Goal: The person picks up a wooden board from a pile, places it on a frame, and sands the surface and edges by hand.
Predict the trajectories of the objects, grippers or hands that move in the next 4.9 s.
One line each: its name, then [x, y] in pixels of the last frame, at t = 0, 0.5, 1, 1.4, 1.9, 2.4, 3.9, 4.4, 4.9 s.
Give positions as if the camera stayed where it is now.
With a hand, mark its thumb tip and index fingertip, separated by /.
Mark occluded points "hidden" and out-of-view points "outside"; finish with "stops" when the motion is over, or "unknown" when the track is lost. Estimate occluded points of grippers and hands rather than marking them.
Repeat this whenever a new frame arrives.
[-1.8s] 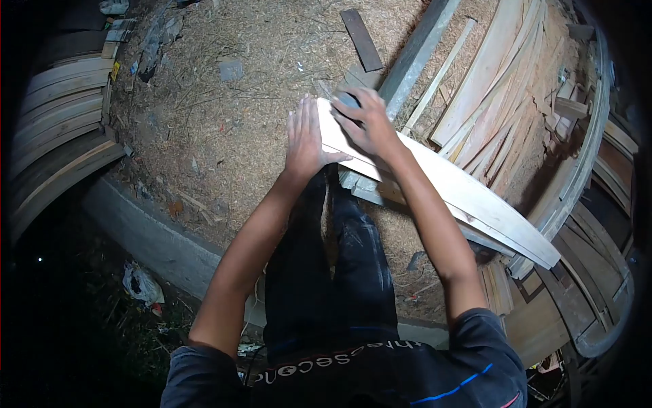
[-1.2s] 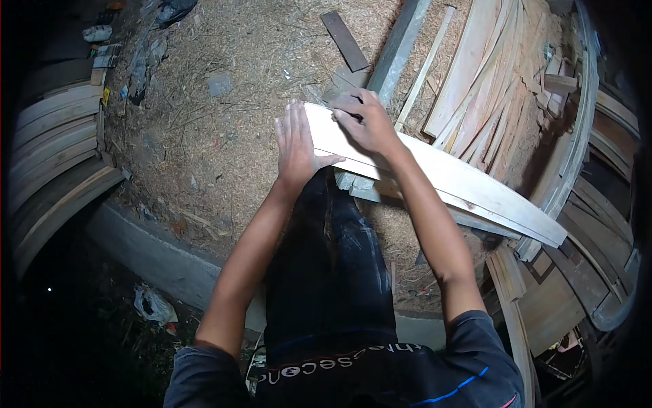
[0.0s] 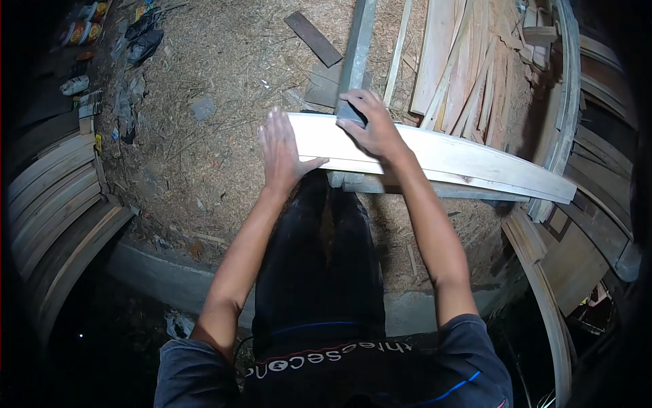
gray sanding block: [350, 111] [390, 115] [400, 117] [365, 112] [374, 118] [396, 113] [438, 123] [454, 127] [456, 128]
left hand: [327, 162]/[280, 113] [327, 160]/[290, 112] [338, 161]/[308, 113] [344, 162]/[313, 113] [360, 164]/[333, 116] [386, 165]/[361, 120] [428, 175]/[397, 128] [432, 177]/[410, 130] [433, 174]/[405, 126]
right hand: [339, 123]/[342, 96] [378, 126]/[378, 102] [389, 127]/[390, 104] [354, 122]/[354, 97] [362, 133]/[362, 106] [386, 123]/[387, 104] [429, 134]/[430, 111] [445, 139]/[448, 117] [446, 139]/[449, 116]

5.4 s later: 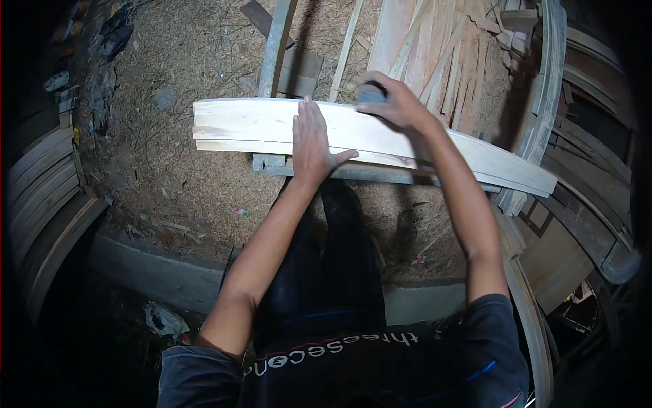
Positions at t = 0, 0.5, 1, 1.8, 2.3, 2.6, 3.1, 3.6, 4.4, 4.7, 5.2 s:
gray sanding block: [370, 95] [367, 94] [381, 96] [379, 98] [391, 101] [438, 111] [407, 107] [411, 108] [397, 108] [356, 99] [353, 99]
left hand: [356, 156]/[310, 103] [357, 155]/[309, 103] [356, 157]/[310, 103] [376, 154]/[347, 103] [388, 156]/[356, 106] [391, 155]/[355, 105] [389, 157]/[350, 107] [391, 159]/[350, 107] [391, 159]/[345, 109] [390, 158]/[336, 118] [390, 156]/[332, 124]
right hand: [358, 111]/[360, 86] [355, 107]/[357, 84] [368, 111]/[370, 90] [367, 112]/[371, 93] [381, 113]/[384, 93] [427, 123]/[427, 105] [397, 120]/[398, 99] [401, 121]/[402, 99] [388, 120]/[390, 97] [349, 110]/[352, 85] [346, 110]/[348, 85]

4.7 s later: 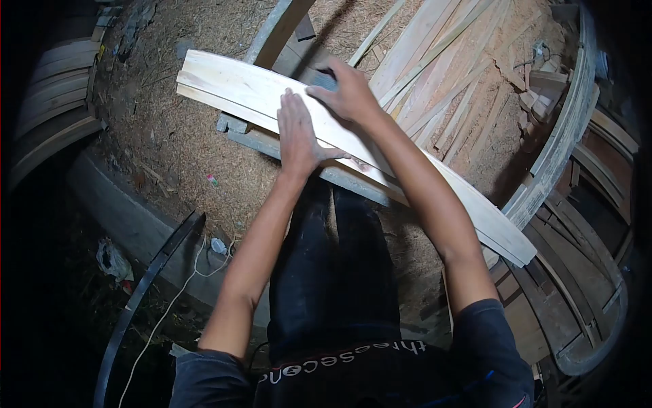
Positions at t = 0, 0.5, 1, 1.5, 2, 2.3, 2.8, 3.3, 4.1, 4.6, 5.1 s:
gray sanding block: [323, 81] [320, 81] [350, 93] [421, 134] [452, 157] [451, 153] [457, 157] [473, 169] [489, 186] [497, 194] [500, 199]
left hand: [346, 157]/[298, 95] [347, 155]/[293, 101] [343, 154]/[304, 90] [369, 167]/[356, 100] [380, 173]/[375, 107] [380, 175]/[380, 111] [405, 189]/[409, 126] [429, 203]/[431, 141] [432, 204]/[436, 142] [462, 225]/[474, 173] unknown
right hand: [312, 90]/[324, 67] [308, 88]/[321, 66] [335, 103]/[344, 81] [404, 141]/[415, 123] [437, 162]/[446, 148] [435, 158]/[444, 144] [446, 164]/[451, 147] [463, 179]/[466, 163] [480, 193]/[486, 177] [488, 200]/[493, 186] [493, 205]/[496, 192]

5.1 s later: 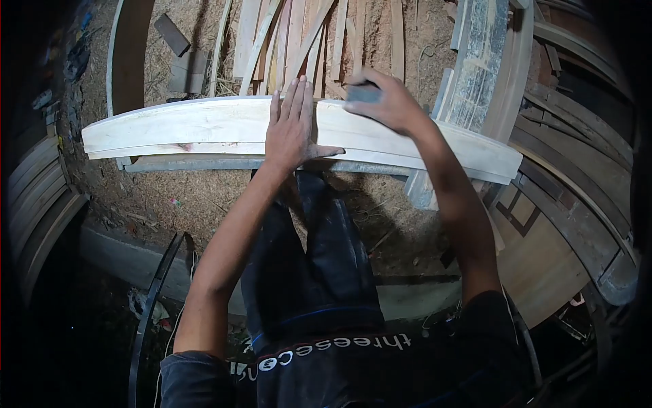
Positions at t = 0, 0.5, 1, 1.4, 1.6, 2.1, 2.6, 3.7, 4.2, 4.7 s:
gray sanding block: [362, 94] [344, 92] [311, 89] [325, 90] [305, 89] [230, 89] [232, 89] [288, 87] [356, 93] [342, 89]
right hand: [347, 108]/[353, 88] [327, 107]/[331, 84] [303, 104]/[310, 79] [308, 107]/[314, 83] [290, 107]/[295, 82] [220, 104]/[224, 81] [219, 107]/[226, 83] [273, 104]/[279, 80] [340, 108]/[343, 84] [329, 105]/[333, 84]

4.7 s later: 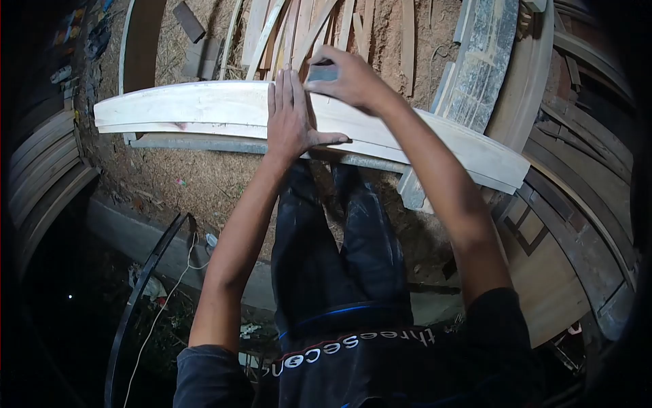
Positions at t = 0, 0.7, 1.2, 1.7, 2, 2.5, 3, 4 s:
gray sanding block: [323, 73] [371, 81] [395, 85] [385, 93] [330, 81] [351, 80] [360, 75] [343, 75]
left hand: [345, 140]/[291, 72] [345, 141]/[288, 71] [345, 141]/[287, 73] [349, 141]/[297, 72] [350, 141]/[298, 73] [360, 142]/[320, 75] [359, 143]/[322, 75] [359, 143]/[313, 72]
right hand: [308, 88]/[316, 69] [353, 94]/[358, 74] [375, 97]/[379, 77] [370, 105]/[375, 82] [324, 94]/[327, 72] [336, 94]/[340, 72] [345, 91]/[351, 69] [330, 89]/[335, 69]

